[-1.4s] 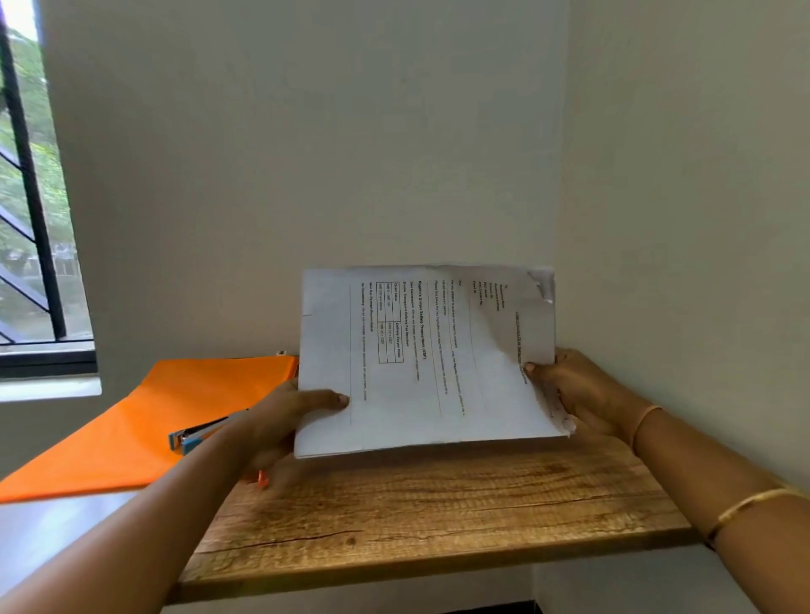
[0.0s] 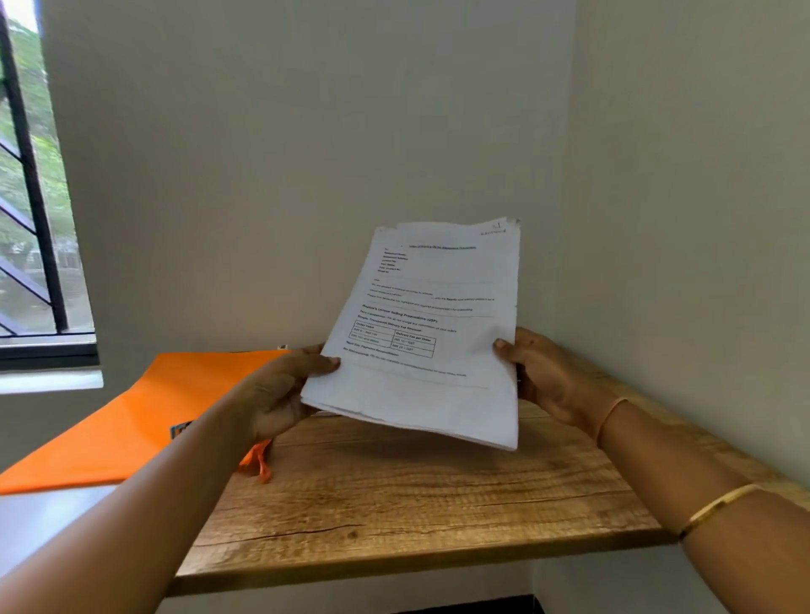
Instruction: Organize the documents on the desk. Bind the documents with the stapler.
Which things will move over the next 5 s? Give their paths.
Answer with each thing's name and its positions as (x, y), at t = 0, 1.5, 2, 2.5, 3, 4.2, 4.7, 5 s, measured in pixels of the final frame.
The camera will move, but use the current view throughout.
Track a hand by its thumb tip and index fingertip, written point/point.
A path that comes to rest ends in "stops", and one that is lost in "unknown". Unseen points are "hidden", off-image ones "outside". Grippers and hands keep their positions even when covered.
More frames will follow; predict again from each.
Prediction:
thin set of printed forms: (428, 332) (402, 363) (355, 328) (414, 327) (435, 351) (402, 335) (275, 333) (231, 333)
left hand: (343, 368)/(354, 352) (360, 356)/(362, 342) (328, 344)/(323, 334) (305, 353)/(290, 339) (336, 405)/(324, 355) (289, 369)/(289, 367) (203, 369)/(202, 368) (179, 367)/(173, 364)
right hand: (492, 340)/(476, 331) (485, 357)/(470, 350) (441, 355)/(430, 359) (494, 346)/(489, 332) (525, 361)/(521, 350) (478, 351)/(479, 347) (396, 332)/(409, 327) (275, 362)/(265, 351)

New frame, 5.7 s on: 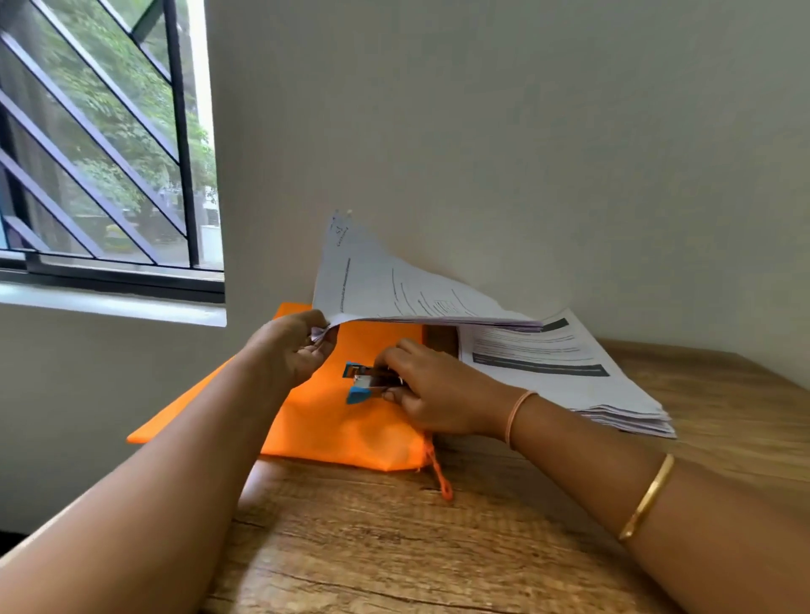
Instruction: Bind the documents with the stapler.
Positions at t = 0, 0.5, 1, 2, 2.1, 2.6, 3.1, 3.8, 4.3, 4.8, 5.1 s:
thin set of printed forms: (399, 291) (522, 305) (551, 351) (549, 354) (550, 355) (548, 356) (553, 355) (559, 355) (556, 356) (556, 352) (543, 351)
silver and blue stapler: (377, 381) (545, 372) (562, 392) (517, 389) (519, 389) (519, 396) (523, 387) (522, 393) (521, 398) (530, 390) (565, 399)
left hand: (332, 326)/(331, 322) (445, 334)/(445, 330) (463, 366)/(460, 356) (472, 370)/(466, 362) (473, 369)/(466, 362) (479, 375)/(473, 367) (483, 375)/(488, 374) (515, 350)/(493, 365) (508, 356)/(488, 363) (505, 331)/(490, 356) (482, 362)/(468, 362)
right hand: (378, 389)/(369, 363) (537, 364)/(512, 378) (529, 366)/(527, 405) (505, 383)/(489, 394) (505, 381)/(489, 391) (506, 388)/(488, 393) (511, 383)/(497, 388) (511, 388)/(498, 394) (510, 391)/(495, 394) (513, 382)/(499, 392) (548, 393)/(545, 406)

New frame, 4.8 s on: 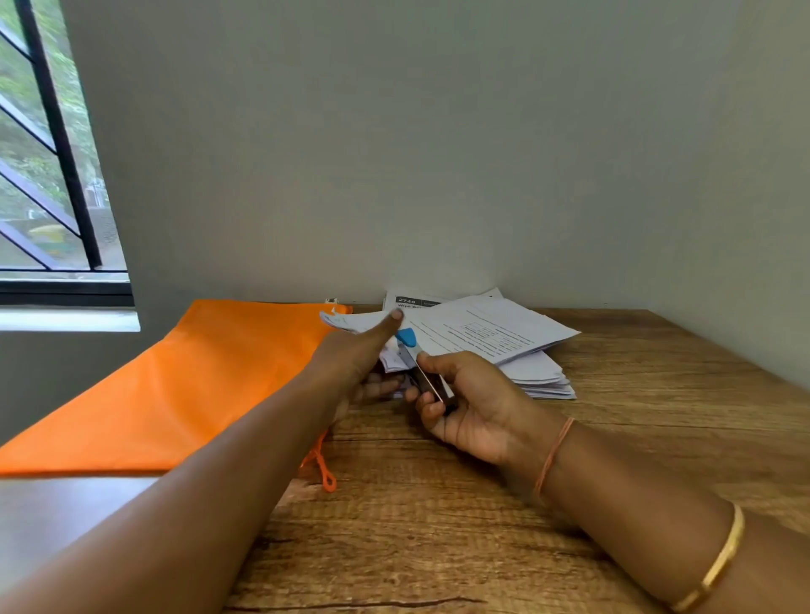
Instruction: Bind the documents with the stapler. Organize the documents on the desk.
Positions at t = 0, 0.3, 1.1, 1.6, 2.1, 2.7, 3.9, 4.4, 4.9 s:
thin set of printed forms: (458, 328) (449, 327) (448, 331) (468, 320) (489, 219) (526, 227) (454, 337) (466, 344) (485, 255)
thick stack of papers: (519, 368) (519, 368) (519, 368) (519, 368) (519, 368) (519, 368) (519, 368) (479, 365) (503, 257)
silver and blue stapler: (424, 370) (451, 375) (662, 361) (682, 370) stops
left hand: (405, 311)/(398, 338) (388, 345)/(378, 345) (377, 338)/(381, 342) (396, 290)/(370, 264) (421, 112)/(414, 60) (447, 24)/outside (409, 327)/(406, 330) (422, 357)/(408, 351) (421, 290)/(409, 272)
right hand: (414, 362)/(401, 374) (442, 370)/(441, 384) (655, 374)/(663, 370) (531, 330)/(537, 299) (540, 292)/(538, 268) (588, 272)/(581, 268) (501, 340)/(510, 327) (530, 336)/(534, 339) (549, 293)/(547, 274)

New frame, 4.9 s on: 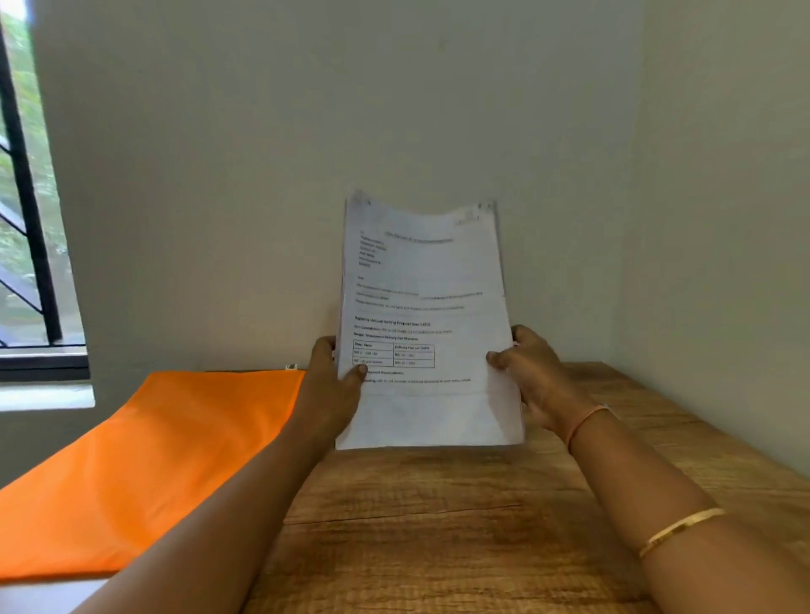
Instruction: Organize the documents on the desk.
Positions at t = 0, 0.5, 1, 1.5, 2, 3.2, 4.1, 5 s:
thin set of printed forms: (424, 323) (416, 313) (410, 346) (384, 331) (435, 324) (407, 350) (443, 331) (422, 327)
thick stack of papers: (424, 332) (419, 314) (411, 356) (381, 338) (435, 329) (407, 362) (446, 342) (420, 335)
left hand: (362, 360)/(351, 343) (368, 369)/(364, 342) (373, 378)/(378, 363) (380, 362)/(375, 340) (337, 384)/(322, 355) (341, 380)/(348, 368) (351, 371)/(341, 352) (377, 378)/(377, 354)
right hand: (489, 357)/(486, 338) (476, 362)/(476, 342) (482, 366)/(474, 364) (444, 377)/(440, 354) (537, 328)/(530, 302) (507, 360)/(541, 334) (504, 364)/(496, 334) (489, 369)/(482, 345)

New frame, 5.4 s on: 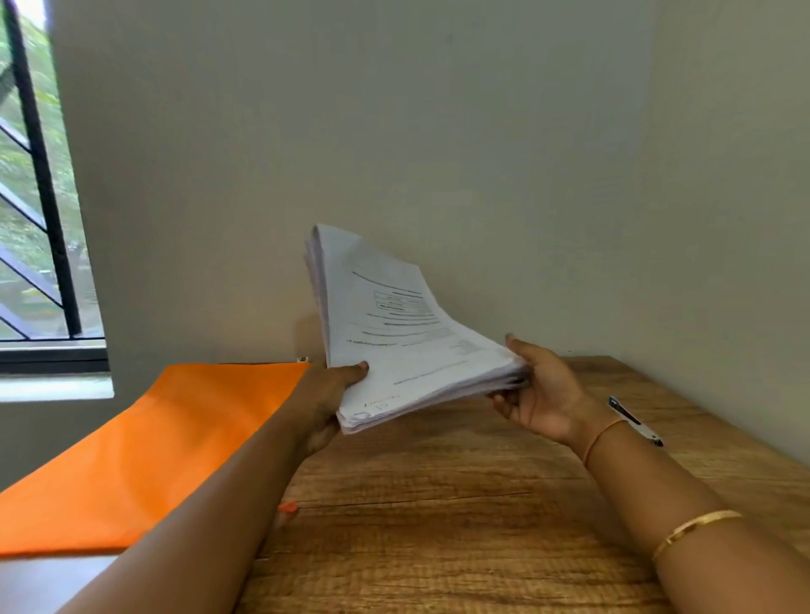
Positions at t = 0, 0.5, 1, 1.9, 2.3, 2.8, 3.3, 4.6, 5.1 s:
thin set of printed forms: (399, 335) (404, 315) (445, 309) (432, 350) (410, 316) (448, 343) (441, 364) (417, 354) (397, 324)
thick stack of papers: (399, 344) (401, 323) (445, 311) (432, 357) (413, 327) (448, 350) (441, 370) (417, 360) (397, 331)
left hand: (371, 364)/(372, 348) (382, 351)/(362, 325) (351, 359)/(322, 341) (346, 379)/(354, 367) (340, 358)/(340, 336) (414, 365)/(417, 345) (391, 378)/(381, 354) (381, 374)/(385, 365) (355, 346)/(348, 327)
right hand: (499, 340)/(484, 360) (469, 372)/(461, 352) (549, 331)/(540, 301) (536, 362)/(528, 362) (555, 314)/(515, 333) (490, 371)/(485, 351) (499, 345)/(494, 323) (488, 354)/(488, 361) (483, 365)/(476, 338)

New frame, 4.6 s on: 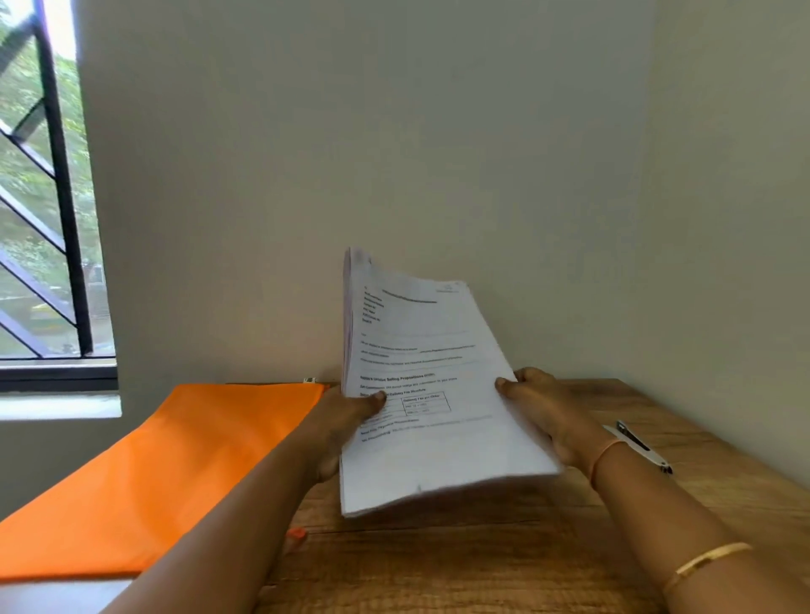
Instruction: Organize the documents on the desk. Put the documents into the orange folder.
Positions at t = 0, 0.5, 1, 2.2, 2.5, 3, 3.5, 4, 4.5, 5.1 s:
thin set of printed forms: (427, 380) (407, 351) (450, 342) (402, 398) (447, 430) (466, 464) (451, 464) stops
thick stack of papers: (427, 386) (407, 357) (450, 344) (402, 405) (450, 441) (469, 475) (454, 476) stops
left hand: (389, 398)/(393, 388) (364, 369)/(356, 350) (362, 403)/(334, 361) (355, 406)/(364, 377) (374, 415)/(387, 393) (401, 437)/(391, 404) (402, 448)/(405, 427) (232, 425)/(246, 392) (246, 494)/(260, 476) (228, 536)/(246, 490)
right hand: (494, 377)/(494, 384) (489, 388)/(482, 362) (555, 344)/(547, 325) (521, 391)/(533, 390) (491, 408)/(489, 422) (525, 433)/(527, 424) (461, 460)/(465, 440) (362, 453)/(354, 437) (267, 541)/(278, 515) (244, 532)/(252, 553)

